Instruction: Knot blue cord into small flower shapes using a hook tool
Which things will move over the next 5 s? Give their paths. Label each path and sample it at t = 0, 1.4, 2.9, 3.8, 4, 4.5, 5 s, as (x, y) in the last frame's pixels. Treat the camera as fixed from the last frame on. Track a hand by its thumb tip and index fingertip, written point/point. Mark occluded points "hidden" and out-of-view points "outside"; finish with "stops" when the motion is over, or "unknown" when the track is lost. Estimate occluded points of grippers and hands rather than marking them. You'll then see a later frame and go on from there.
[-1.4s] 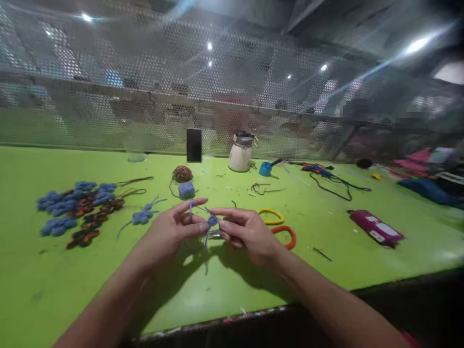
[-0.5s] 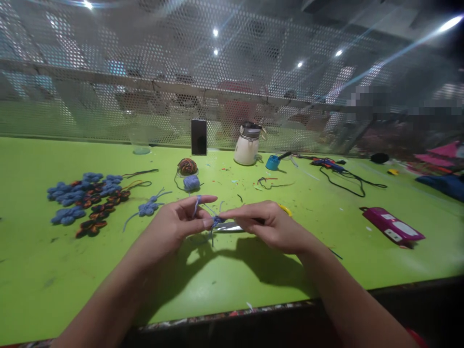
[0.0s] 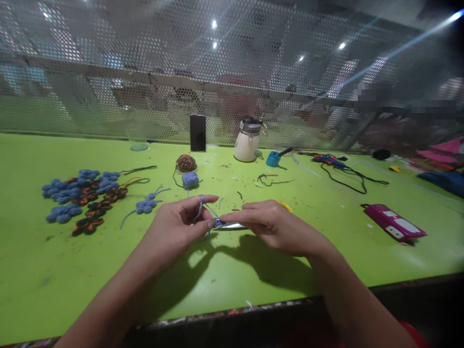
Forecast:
blue cord flower in progress: (218, 222) (217, 212) (214, 216) (216, 215) (214, 216) stops
left hand: (219, 219)/(217, 200) (215, 217)/(221, 194) (209, 218)/(207, 195) (211, 217)/(214, 193) (210, 211)/(214, 193) (219, 218)/(213, 189) (217, 220)/(219, 193)
right hand: (249, 225)/(221, 220) (227, 220)/(216, 212) (229, 222)/(216, 208) (226, 218)/(216, 209) (226, 219)/(215, 209) (226, 221)/(214, 209) (220, 223)/(213, 217)

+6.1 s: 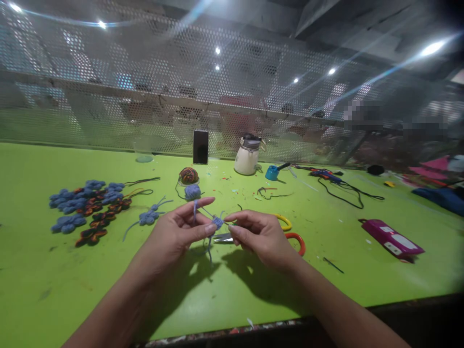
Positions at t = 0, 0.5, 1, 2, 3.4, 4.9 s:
left hand: (219, 224)/(213, 199) (218, 224)/(213, 200) (217, 224)/(213, 203) (219, 227)/(216, 204) (221, 224)/(214, 213) (216, 222)/(202, 218)
right hand: (229, 229)/(223, 222) (237, 228)/(229, 225) (239, 229)/(232, 227) (237, 234)/(231, 231) (229, 226)/(226, 227) (227, 224)/(223, 223)

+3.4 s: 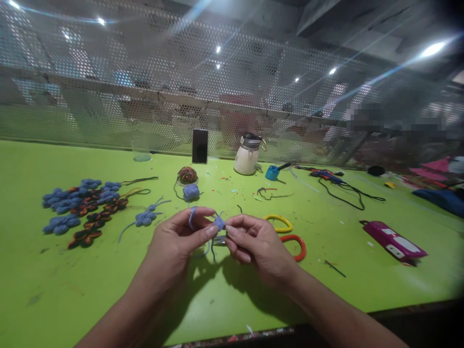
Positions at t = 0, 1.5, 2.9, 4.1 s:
blue cord flower in progress: (219, 223) (217, 222) (220, 231) (219, 233)
crochet hook: (225, 226) (224, 224) (231, 230) (231, 234)
left hand: (220, 227)/(213, 215) (215, 224)/(200, 221) (220, 242)/(205, 198) (224, 240)/(206, 196)

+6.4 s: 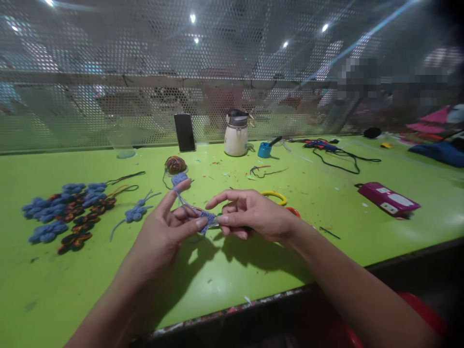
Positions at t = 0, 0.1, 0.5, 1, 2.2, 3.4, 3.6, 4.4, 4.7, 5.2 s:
blue cord flower in progress: (209, 220) (209, 220) (205, 223) (204, 214) (199, 215) (202, 217) (205, 214) (205, 216) (203, 217) (198, 214)
crochet hook: (218, 218) (217, 218) (212, 222) (208, 210) (222, 208) (220, 212) (216, 213) (209, 211) (210, 213) (216, 211)
left hand: (208, 219)/(189, 182) (210, 220)/(187, 178) (209, 222)/(197, 181) (204, 215)/(186, 182) (200, 216)/(180, 180) (203, 217)/(178, 177) (206, 213)/(170, 172) (207, 214)/(201, 191) (203, 215)/(190, 181) (196, 214)/(187, 185)
right hand: (217, 221)/(207, 210) (218, 221)/(207, 213) (209, 223)/(205, 217) (207, 215)/(205, 204) (226, 211)/(216, 204) (224, 216)/(215, 213) (218, 217)/(209, 216) (208, 216)/(204, 209) (210, 218)/(205, 206) (217, 215)/(212, 205)

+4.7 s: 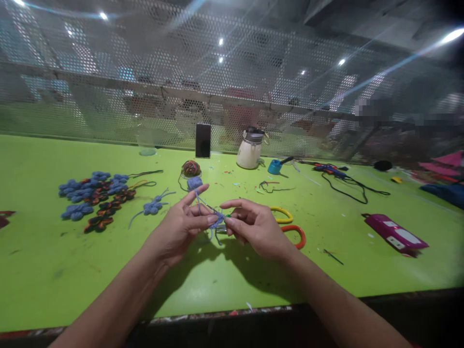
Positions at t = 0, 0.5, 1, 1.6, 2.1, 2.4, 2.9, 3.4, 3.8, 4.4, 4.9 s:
blue cord flower in progress: (218, 219) (213, 216) (216, 216) (216, 218) (214, 222) (212, 229) (214, 230) (218, 221) (217, 221) (219, 214) (212, 217)
crochet hook: (225, 217) (230, 216) (236, 213) (237, 215) (238, 218) (240, 223) (233, 222) (231, 215) (228, 221) (229, 210) (232, 218)
left hand: (220, 217)/(208, 185) (213, 216)/(205, 188) (218, 214)/(201, 186) (220, 218)/(201, 186) (215, 222)/(211, 193) (215, 225)/(220, 198) (219, 226)/(220, 194) (223, 218)/(211, 183) (220, 222)/(212, 180) (221, 214)/(208, 182) (218, 215)/(216, 188)
right hand: (225, 220)/(220, 209) (231, 220)/(226, 210) (240, 217)/(230, 214) (243, 218)/(234, 218) (247, 221)/(239, 220) (248, 227)/(240, 227) (240, 225)/(234, 224) (236, 219)/(233, 218) (228, 223)/(225, 222) (232, 217)/(230, 214) (236, 224)/(233, 223)

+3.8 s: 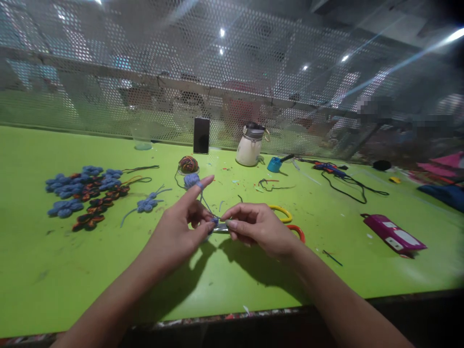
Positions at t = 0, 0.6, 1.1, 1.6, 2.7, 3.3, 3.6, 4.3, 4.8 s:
blue cord flower in progress: (214, 221) (216, 214) (208, 217) (216, 223) (218, 223) (221, 225) stops
crochet hook: (225, 221) (227, 210) (229, 218) (225, 216) (225, 217) (227, 219) (231, 225) (229, 227) (231, 223)
left hand: (217, 222)/(209, 177) (218, 214)/(205, 179) (214, 215)/(213, 186) (224, 223)/(222, 194) (227, 227)/(225, 199) (219, 234)/(226, 202) (220, 236)/(228, 202) (225, 241)/(233, 202) (219, 243)/(231, 199)
right hand: (225, 223)/(223, 222) (230, 217)/(228, 213) (234, 225)/(231, 223) (225, 220)/(217, 210) (220, 224)/(225, 225) (227, 226)/(229, 229) (230, 224)/(232, 228) (224, 222)/(229, 227) (234, 225)/(228, 218)

